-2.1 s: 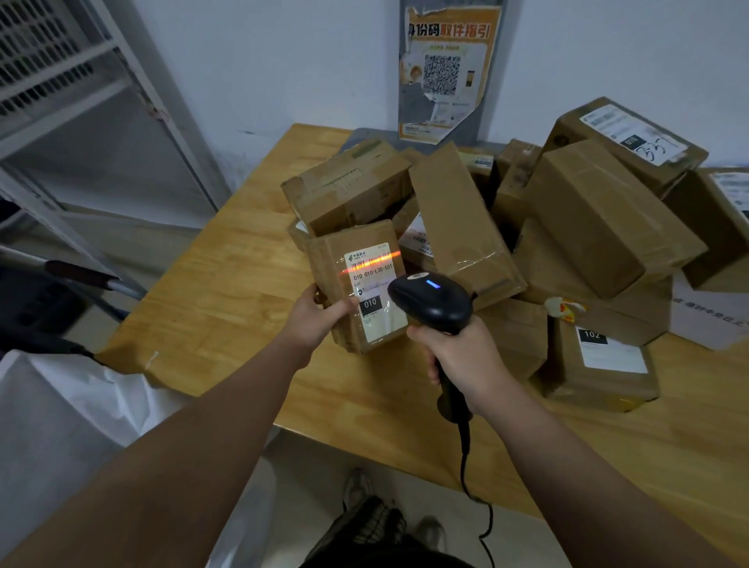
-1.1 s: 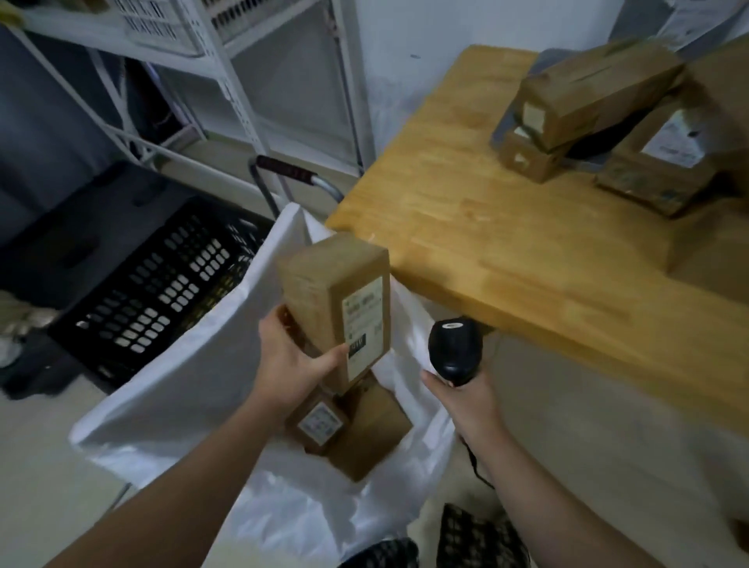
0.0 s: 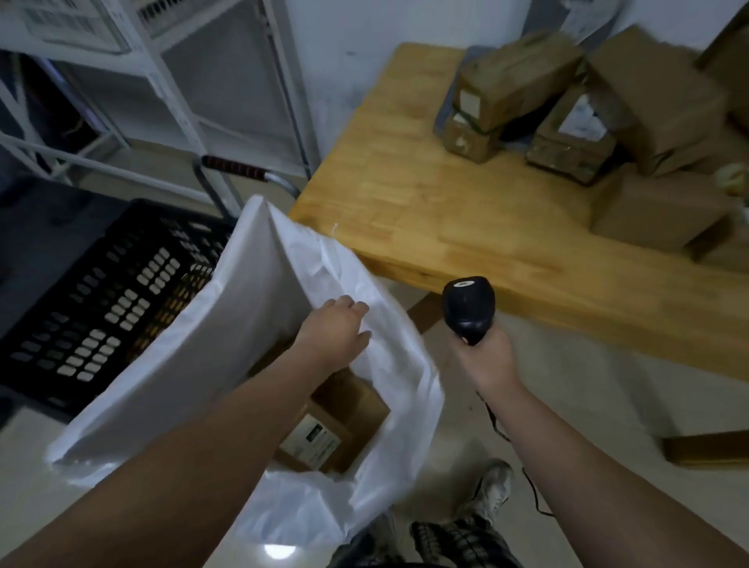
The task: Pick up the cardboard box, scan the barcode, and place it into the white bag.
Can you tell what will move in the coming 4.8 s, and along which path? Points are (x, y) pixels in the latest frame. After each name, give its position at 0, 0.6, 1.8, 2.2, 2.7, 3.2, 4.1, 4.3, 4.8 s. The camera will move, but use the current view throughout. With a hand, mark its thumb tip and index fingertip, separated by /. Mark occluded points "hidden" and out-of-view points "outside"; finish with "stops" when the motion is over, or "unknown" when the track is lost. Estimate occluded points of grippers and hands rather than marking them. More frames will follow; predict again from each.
black handheld barcode scanner: (468, 308) (680, 180) outside outside outside outside outside outside outside
long cardboard box with 15H label: (655, 96) (655, 96) (671, 43) (661, 115) (655, 96) (675, 77) (629, 73) stops
left hand: (371, 325)/(367, 300) (564, 192)/(549, 171) (677, 59)/(632, 57) (677, 106)/(722, 8) (694, 37)/(627, 59) (658, 87)/(611, 78) (628, 93)/(584, 83) stops
right hand: (451, 336)/(458, 333) (645, 210)/(649, 209) (745, 74)/(727, 75) (734, 105)/(747, 61) outside (726, 89)/(728, 80) (738, 84)/(741, 100) (736, 84)/(739, 103) (735, 83)/(734, 102)

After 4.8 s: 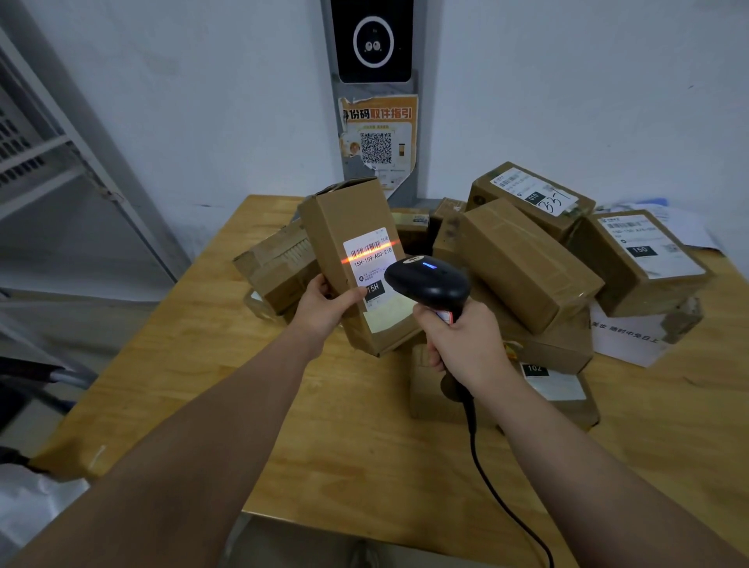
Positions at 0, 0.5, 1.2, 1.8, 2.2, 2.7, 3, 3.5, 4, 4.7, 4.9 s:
black handheld barcode scanner: (432, 285) (409, 314) outside outside outside outside outside (229, 514) (415, 382) (351, 218) (354, 218)
long cardboard box with 15H label: (360, 267) (323, 297) outside outside outside outside outside outside hidden hidden hidden
P&G cardboard box with green stripe: (276, 265) (276, 265) (276, 265) (276, 265) (276, 265) (276, 265) (276, 265) (276, 265) (276, 265) (269, 224) (269, 220)
left hand: (364, 288)/(337, 273) (335, 323)/(308, 313) outside outside outside outside outside (129, 545)/(135, 524) (336, 405)/(329, 386) (316, 273)/(301, 222) (314, 277)/(298, 220)
right hand: (417, 308)/(423, 325) (390, 343)/(393, 351) outside outside outside outside outside (206, 561)/(218, 563) (385, 413)/(391, 413) (335, 242)/(340, 242) (339, 242)/(343, 238)

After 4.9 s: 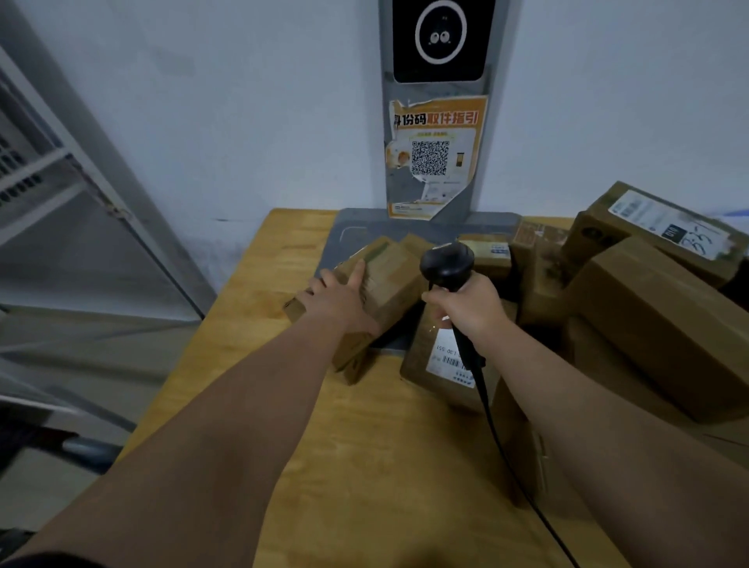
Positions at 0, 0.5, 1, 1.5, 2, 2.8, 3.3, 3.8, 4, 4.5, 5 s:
black handheld barcode scanner: (447, 266) (486, 285) (531, 287) (558, 298) (566, 295) (589, 286) (532, 281) (459, 297) (460, 302) (466, 310) (500, 401)
P&G cardboard box with green stripe: (365, 293) (403, 275) (420, 272) (427, 289) (424, 296) (460, 325) (448, 348) (383, 296) (382, 304) (383, 305) (392, 374)
left hand: (384, 330)/(358, 258) (396, 281)/(408, 282) (405, 335)/(362, 268) (405, 346)/(392, 279) (334, 264)/(352, 271) (420, 342)/(396, 330) (437, 347)/(406, 312) (385, 298)/(340, 269) (387, 306)/(338, 276) (389, 307)/(340, 277) (392, 375)/(331, 335)
right hand: (426, 296)/(433, 291) (449, 304)/(445, 294) (483, 293)/(490, 287) (501, 304)/(501, 289) (516, 313)/(509, 293) (517, 295)/(520, 285) (488, 292)/(491, 281) (437, 320)/(441, 350) (439, 326)/(444, 367) (448, 332)/(452, 377) (468, 431)/(470, 459)

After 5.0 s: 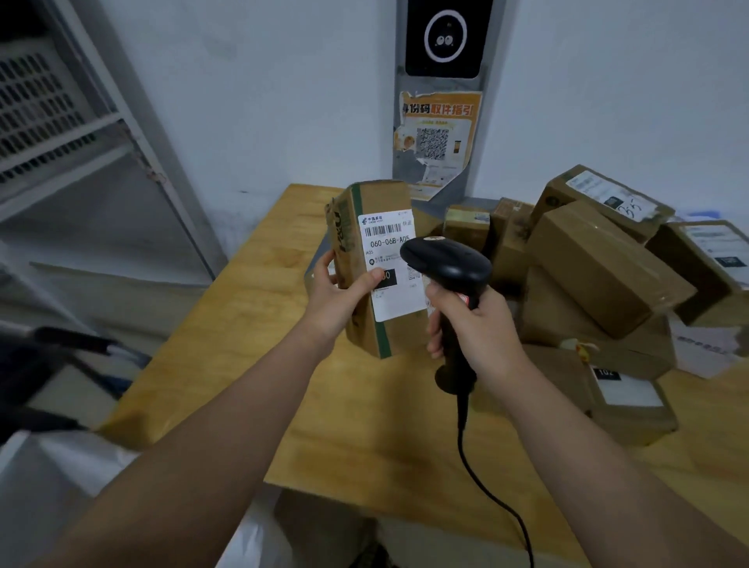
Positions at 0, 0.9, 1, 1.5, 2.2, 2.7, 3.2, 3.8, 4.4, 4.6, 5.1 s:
black handheld barcode scanner: (449, 267) outside outside (238, 522) (439, 309) (403, 260) (419, 261) (474, 297) (469, 326) (472, 327) (467, 320)
P&G cardboard box with green stripe: (380, 267) outside outside outside stops
small cardboard box with white label: (339, 291) (339, 291) (339, 291) (339, 291) (339, 291) (346, 267) (360, 261) (411, 298) (396, 323) (394, 324) (387, 329)
left hand: (381, 270)/(338, 249) outside outside (152, 544)/(138, 498) (359, 342)/(338, 318) (353, 294)/(315, 256) (382, 293)/(332, 270) (392, 317)/(395, 318) (399, 344)/(370, 336) (396, 344)/(369, 337) (391, 350)/(360, 340)
right hand: (427, 287)/(427, 309) outside outside (214, 561)/(228, 553) (423, 328)/(424, 333) (389, 271)/(391, 279) (389, 269)/(403, 272) (446, 304)/(458, 293) (455, 345)/(460, 361) (460, 348)/(471, 373) (457, 338)/(468, 366)

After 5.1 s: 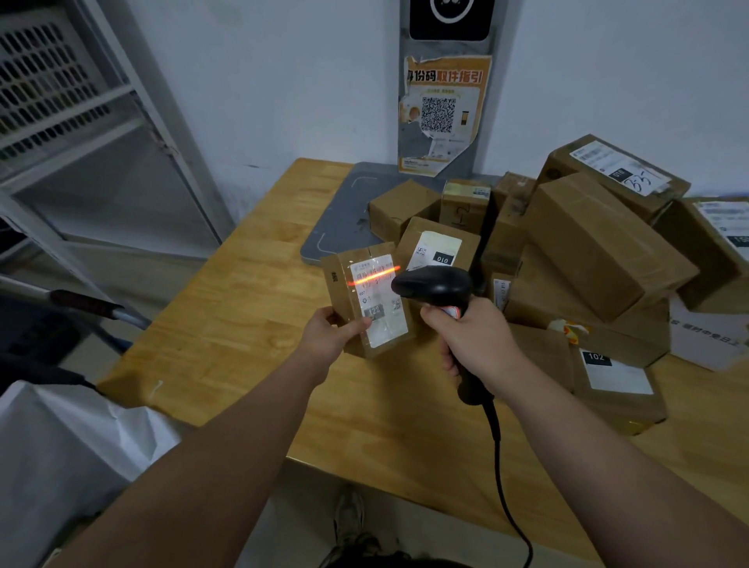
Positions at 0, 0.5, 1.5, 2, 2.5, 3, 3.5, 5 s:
black handheld barcode scanner: (435, 288) (434, 273) (432, 253) (411, 275) (216, 442) (212, 512) (210, 523) (284, 446)
small cardboard box with white label: (370, 300) (369, 299) (378, 303) (362, 312) (88, 475) outside outside outside
left hand: (370, 319)/(344, 310) (370, 317)/(350, 312) (378, 316)/(366, 317) (361, 325)/(351, 326) (106, 490)/(76, 485) outside outside (188, 483)/(191, 471)
right hand: (425, 306)/(433, 334) (424, 294)/(431, 316) (423, 273)/(431, 294) (397, 300)/(405, 307) (188, 486)/(199, 485) outside/(204, 541) outside (273, 496)/(283, 474)

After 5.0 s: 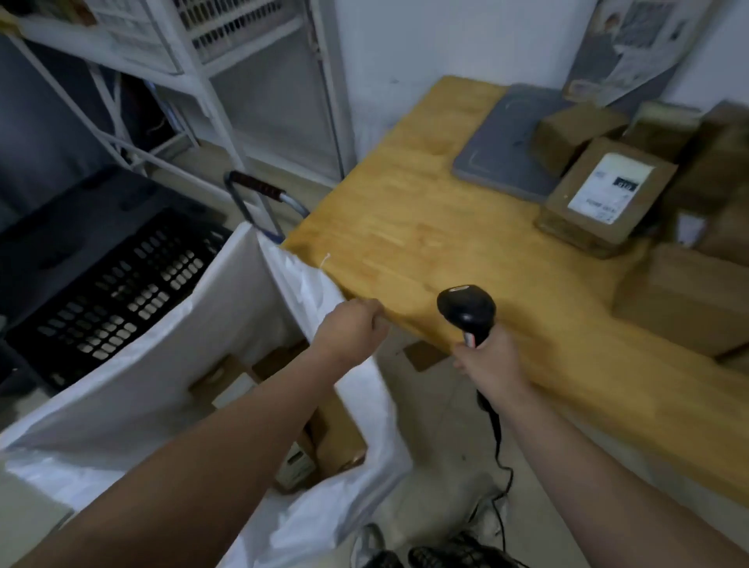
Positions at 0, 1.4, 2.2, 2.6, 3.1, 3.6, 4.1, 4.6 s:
black handheld barcode scanner: (467, 310) (679, 175) outside outside (683, 179) (643, 203) (641, 196) (652, 195)
flat taped cardboard box with 010 label: (606, 196) (599, 198) (587, 200) (605, 194) (536, 214) stops
left hand: (385, 319)/(380, 314) (588, 190)/(565, 181) (583, 133)/(573, 157) (588, 172)/(552, 200) (555, 219)/(515, 188) (545, 213)/(525, 191) stops
right hand: (454, 347)/(462, 333) (644, 185)/(648, 186) (702, 175)/(701, 160) (707, 190)/(742, 193) (662, 211)/(658, 231) (624, 217)/(630, 244) (624, 210)/(628, 234) (633, 208)/(635, 231)

